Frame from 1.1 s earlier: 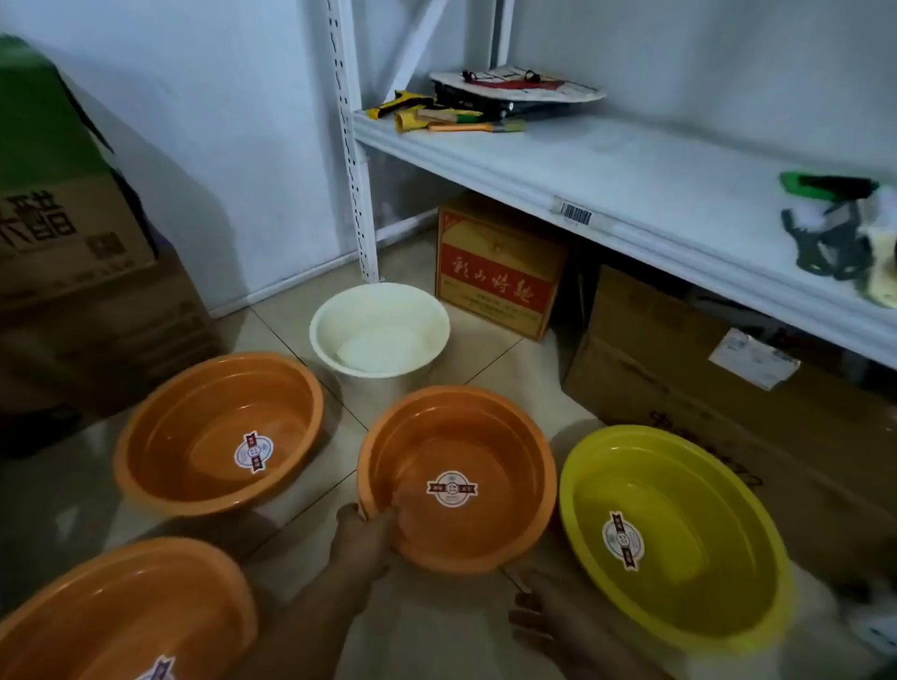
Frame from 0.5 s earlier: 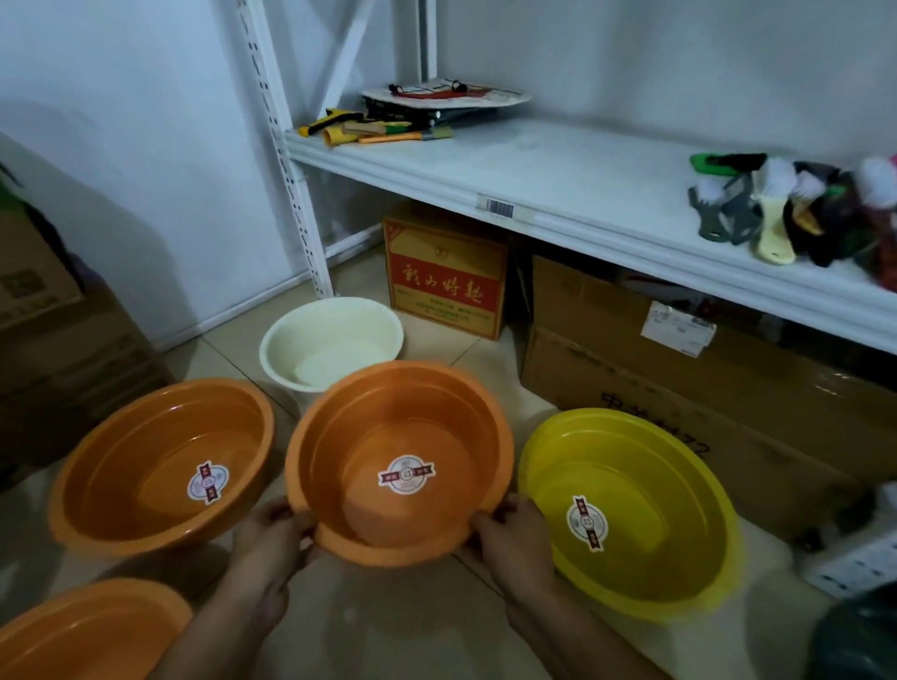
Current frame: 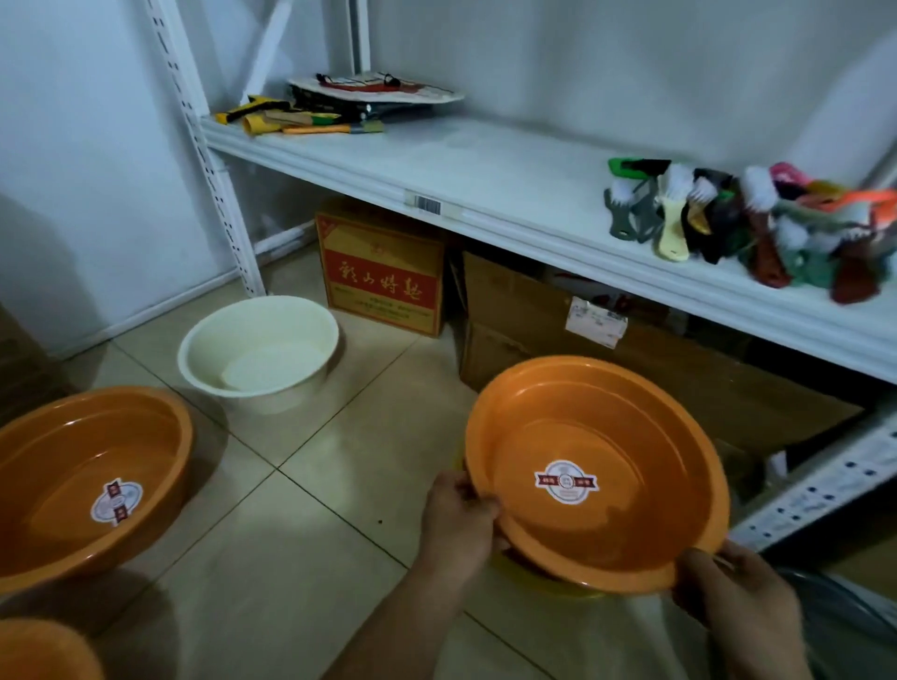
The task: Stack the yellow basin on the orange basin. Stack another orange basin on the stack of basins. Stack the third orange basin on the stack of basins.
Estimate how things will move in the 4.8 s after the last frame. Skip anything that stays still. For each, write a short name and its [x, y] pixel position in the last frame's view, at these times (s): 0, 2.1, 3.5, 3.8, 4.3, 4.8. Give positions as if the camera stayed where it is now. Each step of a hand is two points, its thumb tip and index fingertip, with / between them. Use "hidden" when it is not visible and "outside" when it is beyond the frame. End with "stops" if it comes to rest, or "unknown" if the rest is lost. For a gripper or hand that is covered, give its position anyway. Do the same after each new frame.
orange plastic basin: [42, 653] hidden [343, 487] [337, 490] [343, 490] [345, 490]
orange plastic basin: [77, 484] [77, 484] [77, 484] [77, 484] [59, 488] [130, 342]

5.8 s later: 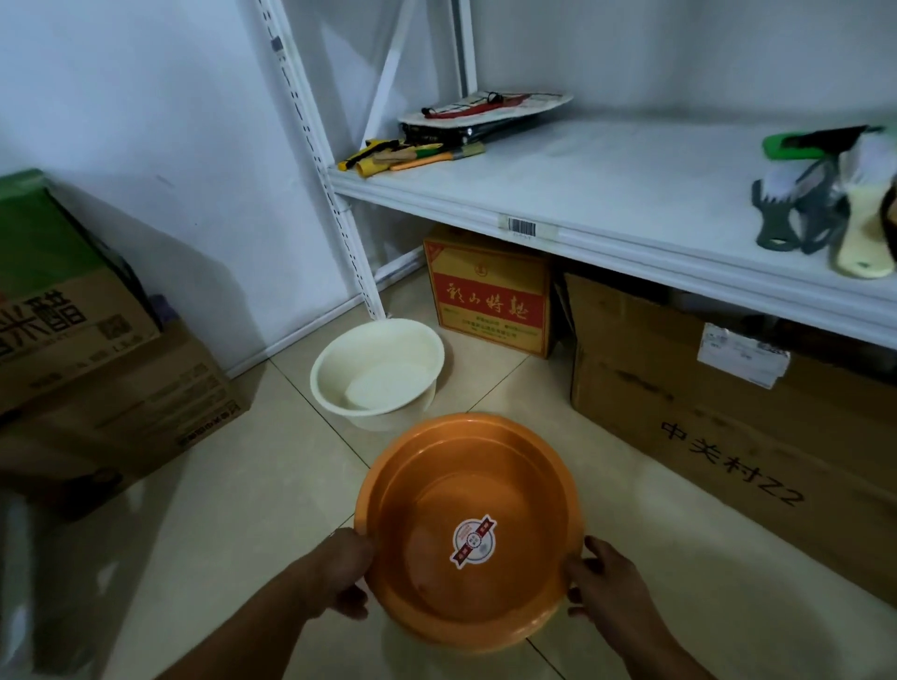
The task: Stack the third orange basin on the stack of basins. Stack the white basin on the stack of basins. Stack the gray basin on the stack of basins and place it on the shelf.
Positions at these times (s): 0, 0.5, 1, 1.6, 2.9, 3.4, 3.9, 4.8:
orange plastic basin: [469, 527] [492, 527] [512, 541] [499, 632] stops
white plastic basin: [377, 370] [377, 370] [300, 344] [253, 390] [429, 525] [450, 526] [444, 527] [415, 626]
dark gray translucent basin: hidden hidden hidden hidden outside outside [787, 619] [453, 522]
left hand: [383, 529]/[378, 548] [360, 395]/[361, 422] [304, 381]/[313, 383] [267, 407]/[291, 408] [368, 519]/[361, 537] [375, 528]/[373, 533] [374, 508]/[376, 514] [357, 481]/[379, 498]
right hand: [557, 551]/[585, 534] [537, 518]/[545, 533] [550, 576]/[554, 594] [598, 523]/[594, 529] unknown

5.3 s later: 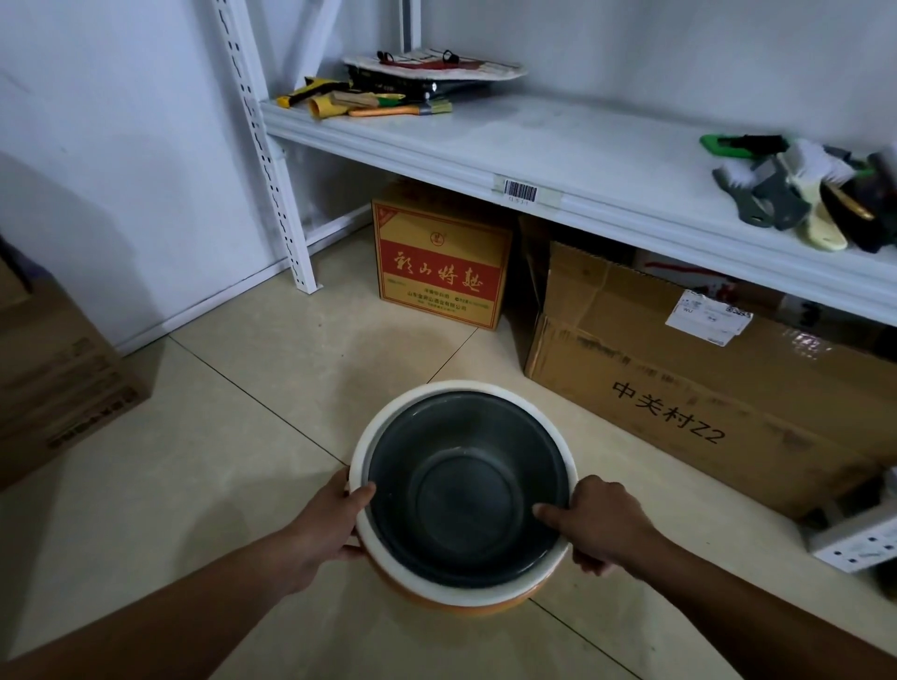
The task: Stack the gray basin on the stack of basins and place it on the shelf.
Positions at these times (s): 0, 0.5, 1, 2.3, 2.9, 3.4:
orange plastic basin: [465, 608] [459, 612] [455, 608] [608, 72] [608, 81] [609, 60]
white plastic basin: [462, 594] [463, 596] [460, 588] [615, 38] [612, 61] [615, 37]
dark gray translucent basin: [467, 488] [465, 489] [462, 483] outside [626, 1] outside
left hand: [371, 488]/[368, 472] [371, 470]/[375, 447] [364, 460]/[370, 438] outside [484, 43]/[487, 90] [522, 15]/[525, 76]
right hand: [536, 502]/[568, 535] [554, 506]/[566, 484] [557, 497]/[555, 487] outside/[759, 3] [757, 81]/[707, 121] [719, 37]/[660, 86]

